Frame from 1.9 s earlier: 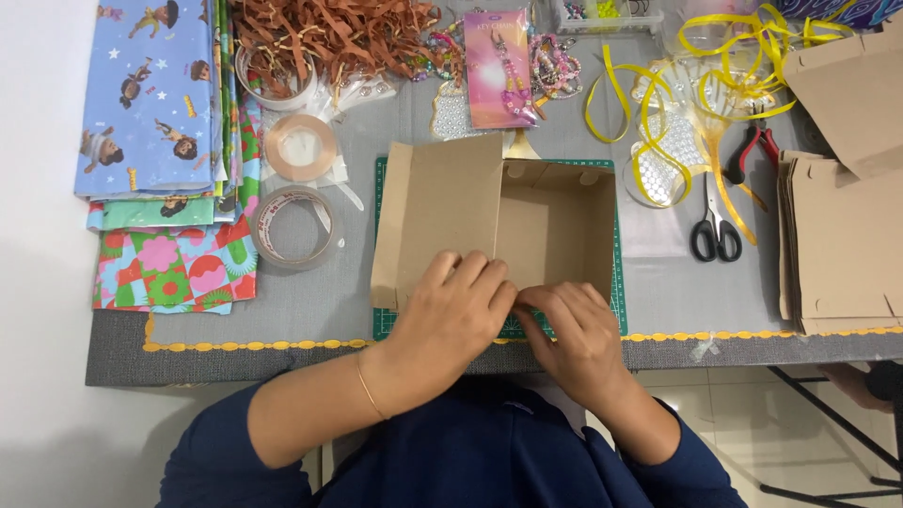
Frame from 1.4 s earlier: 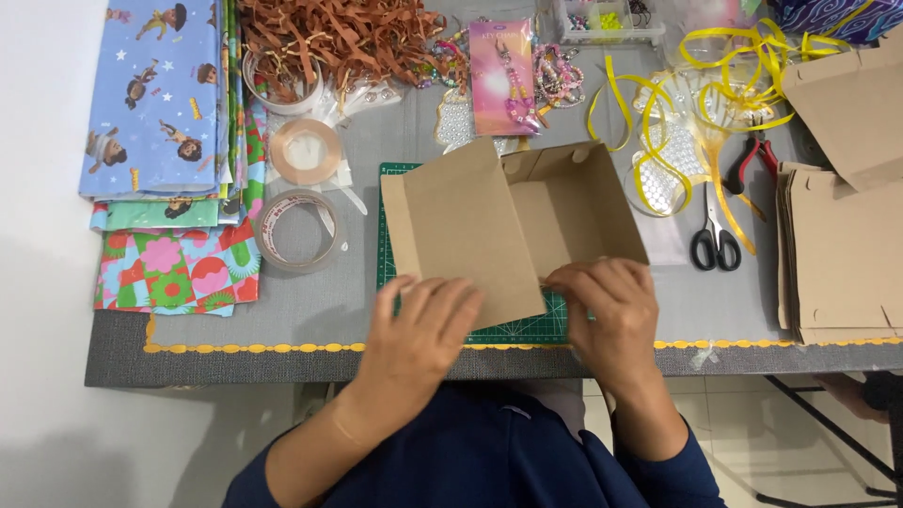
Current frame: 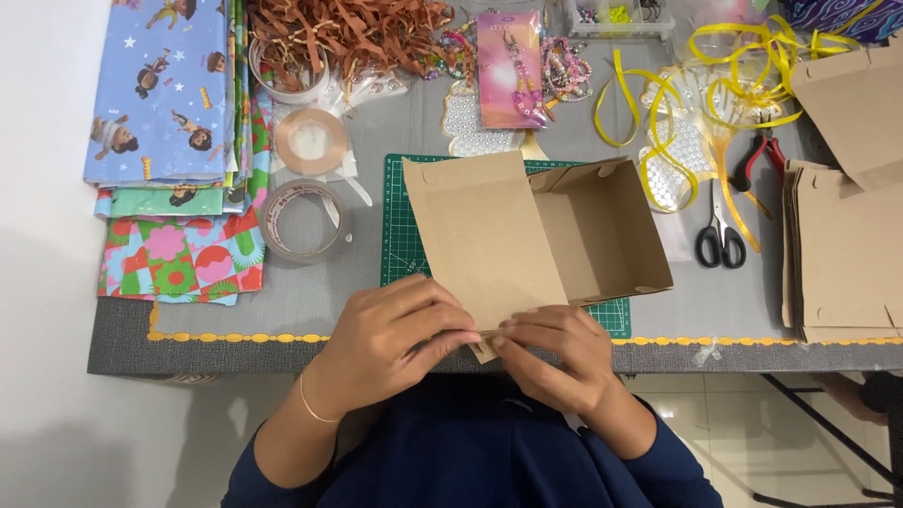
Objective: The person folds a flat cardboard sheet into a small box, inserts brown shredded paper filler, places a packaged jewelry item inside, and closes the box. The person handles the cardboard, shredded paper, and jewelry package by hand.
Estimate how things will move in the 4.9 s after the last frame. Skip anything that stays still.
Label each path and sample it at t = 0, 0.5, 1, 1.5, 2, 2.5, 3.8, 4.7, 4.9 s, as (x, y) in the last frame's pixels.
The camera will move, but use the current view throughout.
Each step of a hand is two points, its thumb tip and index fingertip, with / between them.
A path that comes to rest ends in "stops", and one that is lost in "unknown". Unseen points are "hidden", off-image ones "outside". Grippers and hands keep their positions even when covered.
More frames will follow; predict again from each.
brown cardboard box with lid: (539, 243) (539, 241) (538, 237) (524, 266) (525, 254) (532, 248) (533, 234) (516, 228) (500, 221)
left hand: (479, 329)/(480, 331) (485, 326)/(475, 327) (487, 335)/(476, 343) (405, 284)/(419, 292) (534, 365)/(544, 371) (552, 365)/(552, 374) (559, 351)/(573, 335) (566, 335)/(567, 343) (552, 340)/(555, 308)
right hand: (500, 334)/(493, 346) (490, 346)/(493, 343) (499, 343)/(495, 346) (564, 379)/(539, 396) (708, 283)/(701, 271) (594, 358)/(613, 367) (572, 355)/(581, 360) (596, 335)/(598, 344) (643, 273)/(626, 280)

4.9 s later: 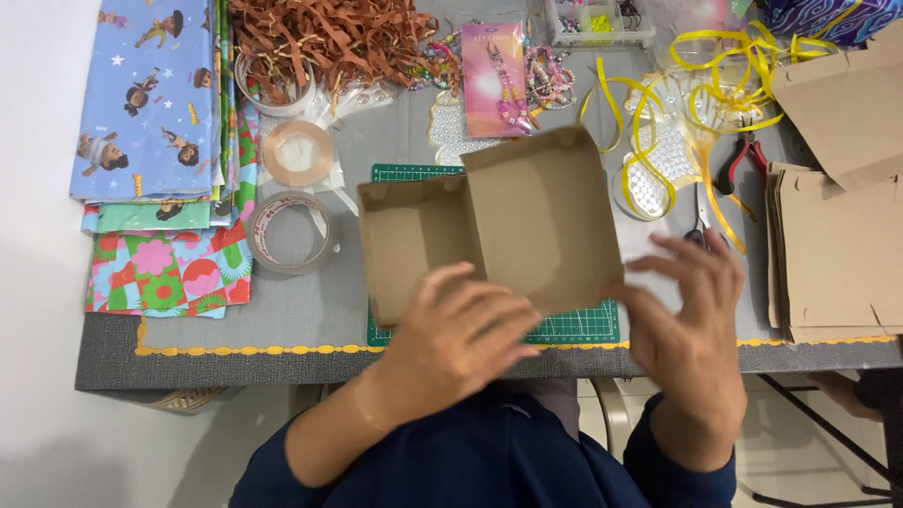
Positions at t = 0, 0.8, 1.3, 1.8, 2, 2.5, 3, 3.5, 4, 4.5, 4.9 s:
brown cardboard box with lid: (487, 230) (498, 202) (491, 209) (491, 210) (491, 213) (490, 219) (487, 219) (481, 227) stops
bunch of brown shredded paper: hidden hidden hidden hidden hidden hidden hidden (361, 46) (345, 46) (410, 121) (501, 172)
left hand: (538, 348)/(539, 316) (499, 317)/(517, 316) (403, 121)/(390, 92) (402, 146)/(410, 124) (400, 147)/(413, 123) (399, 145)/(424, 134) (391, 142)/(410, 124) (382, 145)/(384, 118) (391, 148)/(306, 90) (353, 121)/(350, 86) (340, 126)/(359, 110)
right hand: (627, 280)/(610, 287) (584, 180)/(594, 127) (593, 134)/(576, 114) (579, 147)/(568, 143) (573, 148)/(567, 141) (572, 147)/(555, 148) (588, 98)/(578, 98) (351, 94)/(392, 5) (382, 55)/(357, 57) (428, 123)/(385, 105) (546, 183)/(522, 181)

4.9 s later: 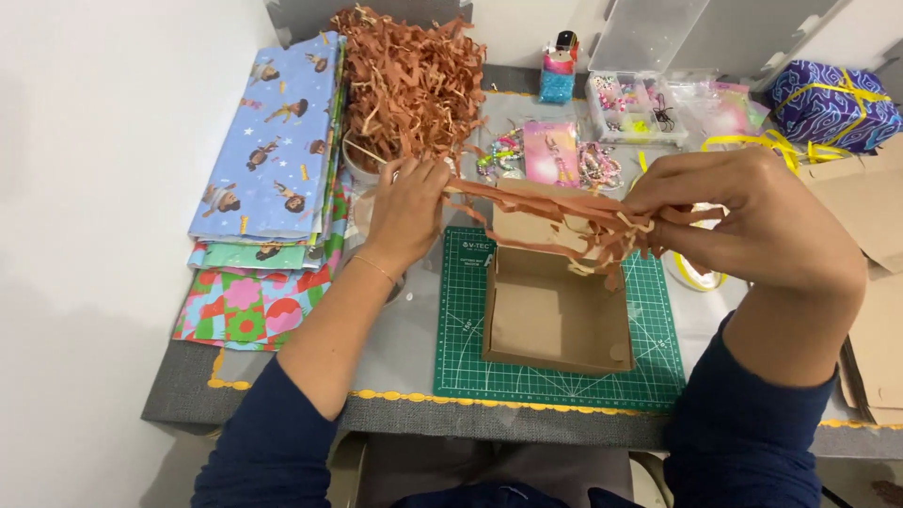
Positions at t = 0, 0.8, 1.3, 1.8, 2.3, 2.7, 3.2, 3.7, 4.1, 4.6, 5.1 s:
bunch of brown shredded paper: (586, 226) (532, 282) (531, 283) (551, 284) (590, 290) (545, 297) (542, 311) (550, 291) (552, 284) (557, 289) (587, 279)
left hand: (430, 191)/(448, 179) (441, 195)/(454, 189) (467, 195)/(457, 194) (435, 191)/(437, 188) (426, 201)/(427, 196) (430, 193)/(439, 175) (480, 192)/(490, 144) (461, 188)/(456, 146) (434, 170)/(442, 147) (443, 168)/(430, 146) (458, 180)/(426, 146)
right hand: (645, 225)/(625, 222) (510, 212)/(507, 176) (498, 208)/(489, 202) (566, 240)/(554, 252) (668, 269)/(653, 289) (559, 293)/(545, 269) (450, 253)/(489, 213) (518, 226)/(509, 237) (556, 219)/(551, 244) (570, 221)/(582, 256) (645, 195)/(645, 222)

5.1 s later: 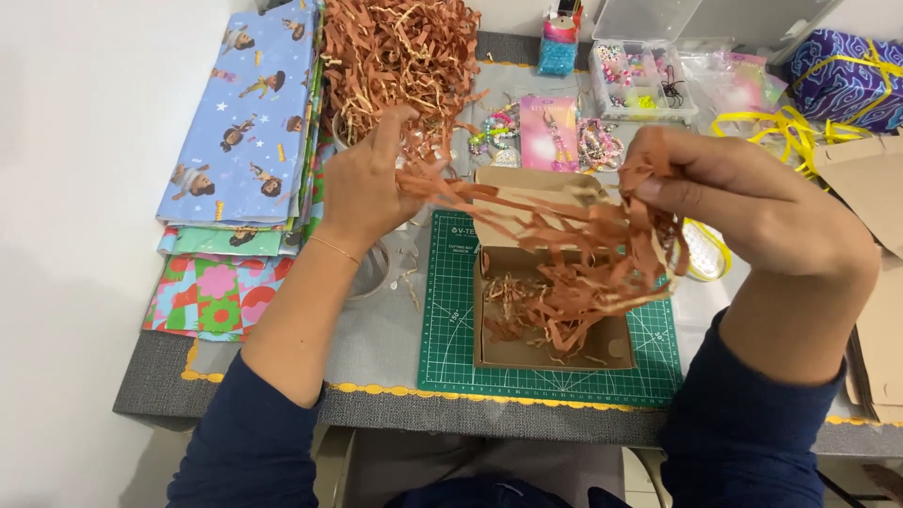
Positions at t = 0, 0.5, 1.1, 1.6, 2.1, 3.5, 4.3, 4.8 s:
bunch of brown shredded paper: (581, 271) (547, 303) (537, 312) (543, 312) (545, 301) stops
left hand: (446, 160)/(411, 121) (437, 163)/(432, 158) (468, 268)/(470, 244) (480, 235)/(468, 238) (446, 182)/(457, 179) (430, 139)/(411, 108) (500, 216)/(505, 191) (494, 216)/(497, 205)
right hand: (648, 180)/(647, 210) (538, 269)/(519, 270) (509, 291)/(518, 288) (472, 265)/(479, 217) (534, 226)/(533, 241) (529, 214)/(555, 246) (516, 217)/(521, 238) (518, 220)/(516, 240)

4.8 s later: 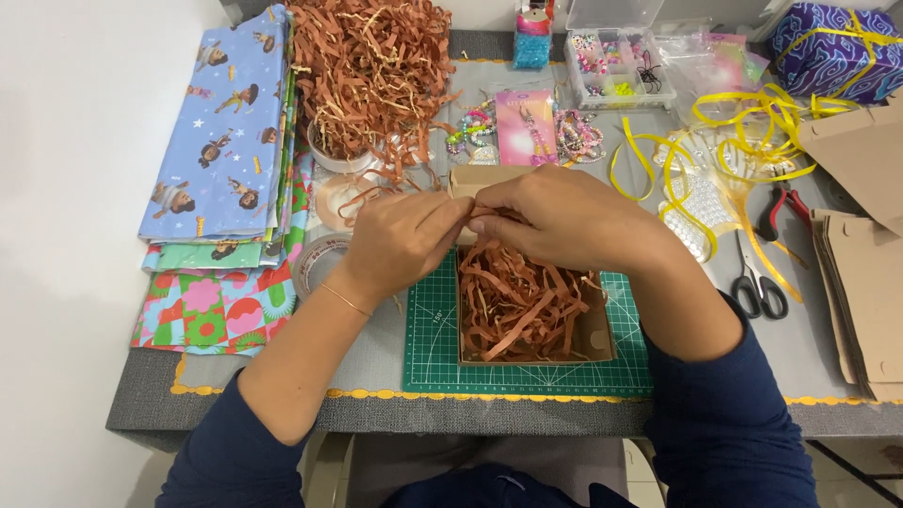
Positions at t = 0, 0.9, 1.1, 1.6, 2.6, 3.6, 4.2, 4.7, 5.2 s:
bunch of brown shredded paper: (522, 299) (521, 298) (521, 299) (522, 297) (520, 304) (514, 307) (520, 312) (536, 309) (540, 308)
left hand: (466, 215)/(469, 204) (394, 159)/(404, 155) (375, 146)/(384, 147) (352, 138)/(364, 137) (382, 166)/(387, 164) (365, 155)/(379, 138) (381, 154)/(395, 138) (524, 364)/(521, 337) (532, 359)/(498, 319)
right hand: (486, 218)/(489, 238) (498, 221)/(519, 249) (495, 226)/(516, 250) (516, 193)/(494, 174) (499, 267)/(484, 243) (553, 316)/(526, 315) (544, 310)/(504, 298) (558, 302)/(530, 295) (565, 267)/(543, 250)

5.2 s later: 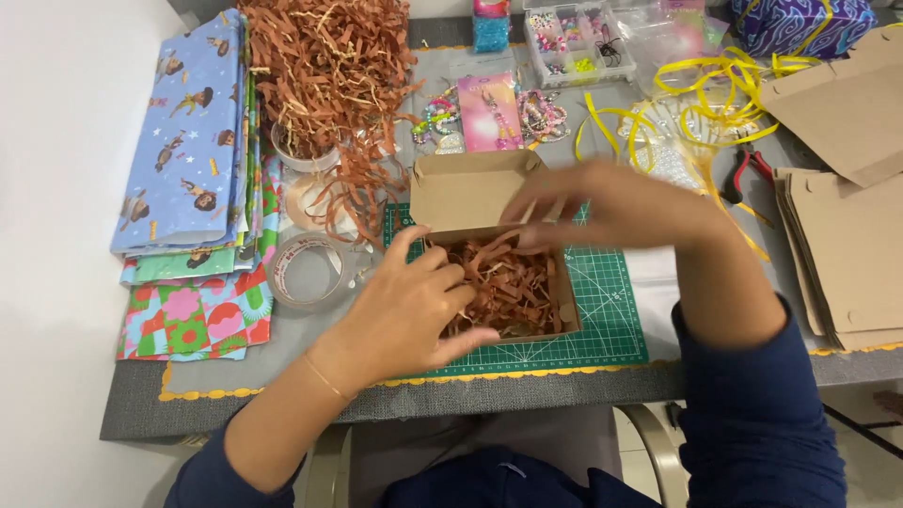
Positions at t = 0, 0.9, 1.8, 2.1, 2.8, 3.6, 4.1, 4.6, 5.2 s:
bunch of brown shredded paper: (505, 288) (486, 285) stops
pink jewelry package: (490, 111) (484, 110) (464, 114) (457, 115) (488, 81) (463, 166) (457, 166) (474, 179) (512, 247)
left hand: (497, 337)/(466, 302) (520, 257)/(498, 223) (432, 148)/(435, 141) (434, 150)/(435, 144) (426, 143)/(430, 123) (426, 123)/(434, 122) (415, 122)/(425, 121) (438, 140)/(436, 137) (478, 311)/(449, 305)
right hand: (520, 246)/(500, 231) (511, 96)/(504, 75) (480, 109)/(480, 77) (463, 110)/(466, 89) (509, 41)/(508, 31) (548, 65)/(557, 45) (494, 106)/(492, 71) (504, 110)/(508, 112) (472, 174)/(481, 189)

